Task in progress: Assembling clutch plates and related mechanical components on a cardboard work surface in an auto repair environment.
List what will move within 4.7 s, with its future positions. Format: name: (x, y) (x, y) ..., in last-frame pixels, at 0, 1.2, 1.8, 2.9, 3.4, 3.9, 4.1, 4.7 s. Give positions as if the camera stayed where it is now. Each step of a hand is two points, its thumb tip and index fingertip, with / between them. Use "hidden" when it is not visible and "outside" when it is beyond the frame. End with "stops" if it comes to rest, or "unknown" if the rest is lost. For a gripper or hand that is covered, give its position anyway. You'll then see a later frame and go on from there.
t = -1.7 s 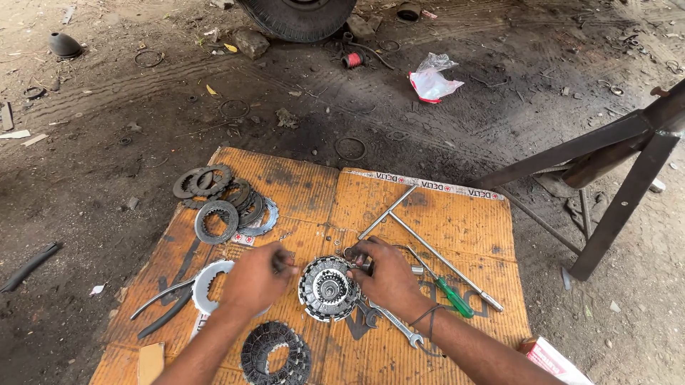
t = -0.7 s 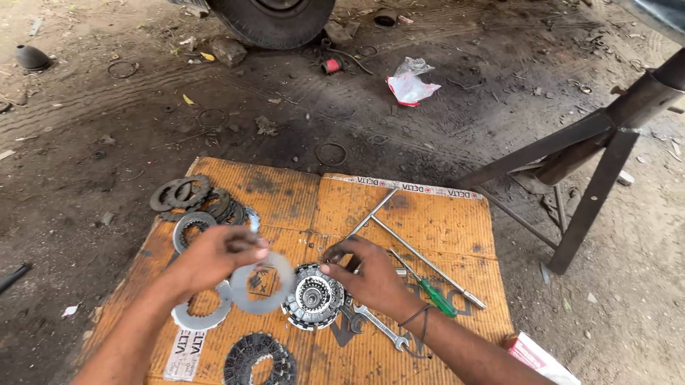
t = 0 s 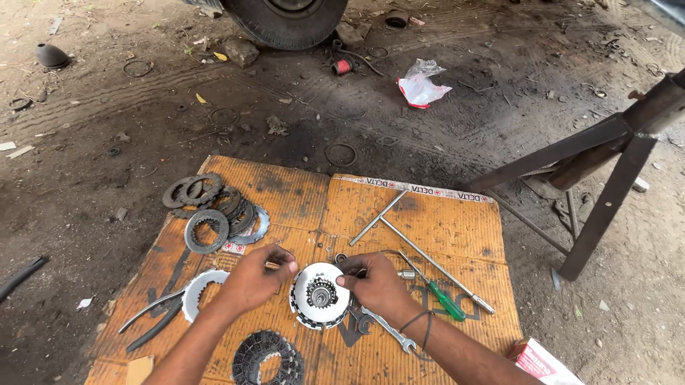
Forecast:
dark segmented friction plate: (268, 363) (268, 363) (268, 363) (273, 334) (321, 295) stops
left hand: (296, 266)/(290, 261) (303, 297)/(296, 270) (305, 295)/(297, 271) (264, 315)/(256, 306) (301, 279)/(299, 279) (298, 290)/(294, 287) (296, 290)/(290, 288) (289, 280)/(288, 277)
right hand: (337, 281)/(335, 276) (334, 289)/(341, 267) (337, 289)/(342, 267) (350, 269)/(357, 256) (338, 279)/(335, 265) (336, 281)/(332, 268) (338, 282)/(331, 268) (336, 278)/(333, 257)

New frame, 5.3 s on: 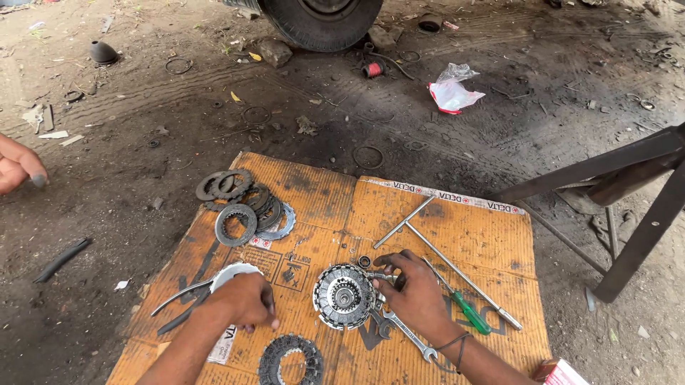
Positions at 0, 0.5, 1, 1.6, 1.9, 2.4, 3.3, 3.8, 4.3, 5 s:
smooth silver steel clutch plate: (237, 287) (242, 290) (241, 289) (278, 267) (353, 274) (351, 295) (345, 296) (345, 294) (345, 294) (335, 294)
left hand: (275, 320)/(266, 315) (242, 282)/(228, 265) (235, 278)/(219, 269) (271, 259)/(265, 241) (336, 275)/(333, 261) (328, 304)/(317, 306) (331, 285)/(314, 275) (320, 278)/(303, 275) (286, 347)/(272, 326) (283, 352)/(273, 332)
right hand: (375, 284)/(376, 265) (374, 289)/(375, 272) (376, 288)/(376, 270) (368, 279)/(368, 268) (369, 278)/(360, 275) (366, 287)/(365, 273) (368, 286)/(373, 269) (367, 288)/(381, 277) (370, 300)/(383, 282) (361, 299)/(363, 307)

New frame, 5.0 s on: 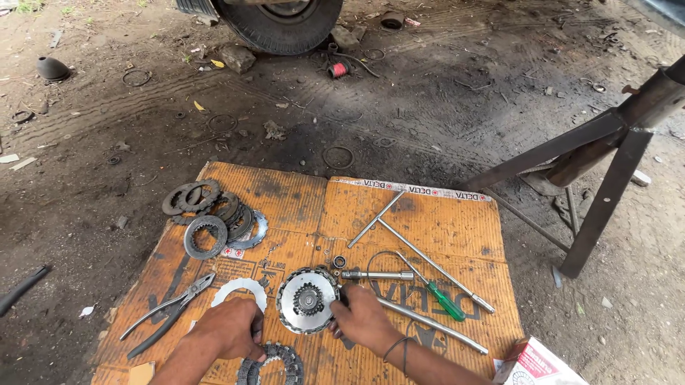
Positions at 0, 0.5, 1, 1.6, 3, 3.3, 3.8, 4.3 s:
smooth silver steel clutch plate: (308, 299) (306, 295) (287, 308) (287, 319) hidden hidden hidden hidden
dark segmented friction plate: (271, 370) (275, 369) (276, 374) (243, 355) (288, 321) stops
round metal clutch basket: (308, 301) (307, 294) (287, 308) (287, 322) stops
left hand: (258, 364)/(246, 345) (256, 363)/(257, 348) (254, 364)/(255, 345) (229, 336)/(233, 324) (268, 306)/(258, 299) (266, 300)/(265, 293) (270, 309)/(267, 294) (265, 316)/(265, 291)
right hand: (335, 302)/(338, 310) (333, 298)/(332, 310) (318, 305)/(323, 314) (311, 304)/(323, 296) (311, 306)/(312, 292) (311, 304)/(311, 294) (313, 304)/(310, 295) (317, 313)/(322, 274)

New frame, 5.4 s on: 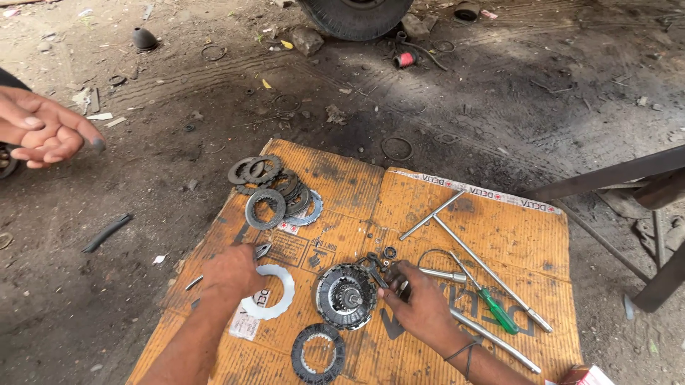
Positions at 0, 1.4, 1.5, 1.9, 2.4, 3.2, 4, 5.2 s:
dark segmented friction plate: (318, 353) (344, 311) (351, 304) stops
silver plate with outer teeth: (268, 292) (268, 292) (268, 292) (268, 292) (268, 292) (268, 292) (275, 294) (388, 243)
left hand: (259, 276)/(252, 261) (357, 280)/(355, 270) (357, 255)/(350, 250) (336, 275)/(332, 262) (330, 292)/(332, 265) (331, 292)/(333, 264) (271, 281)/(267, 263) (353, 284)/(360, 193)
right hand: (380, 292)/(393, 281) (366, 292)/(365, 289) (374, 286)/(373, 285) (368, 284)/(368, 284) (364, 281)/(368, 277) (368, 289)/(377, 266) (384, 281)/(395, 271) (398, 249)/(409, 239)

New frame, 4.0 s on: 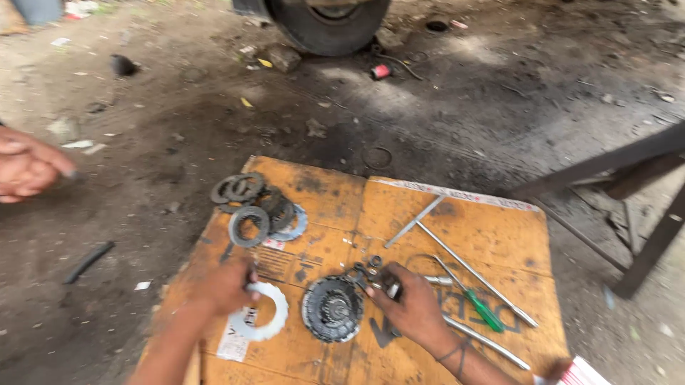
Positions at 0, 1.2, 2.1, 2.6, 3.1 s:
silver plate with outer teeth: (258, 311) (349, 251) (335, 308) stops
left hand: (258, 299)/(253, 281) (335, 295)/(336, 204) (317, 293)/(311, 289) (311, 298)/(303, 299) (312, 297)/(305, 297)
right hand: (369, 290)/(380, 279) (378, 257)/(388, 246) (355, 291)/(354, 281) (348, 289)/(346, 279) (347, 288)/(345, 277)

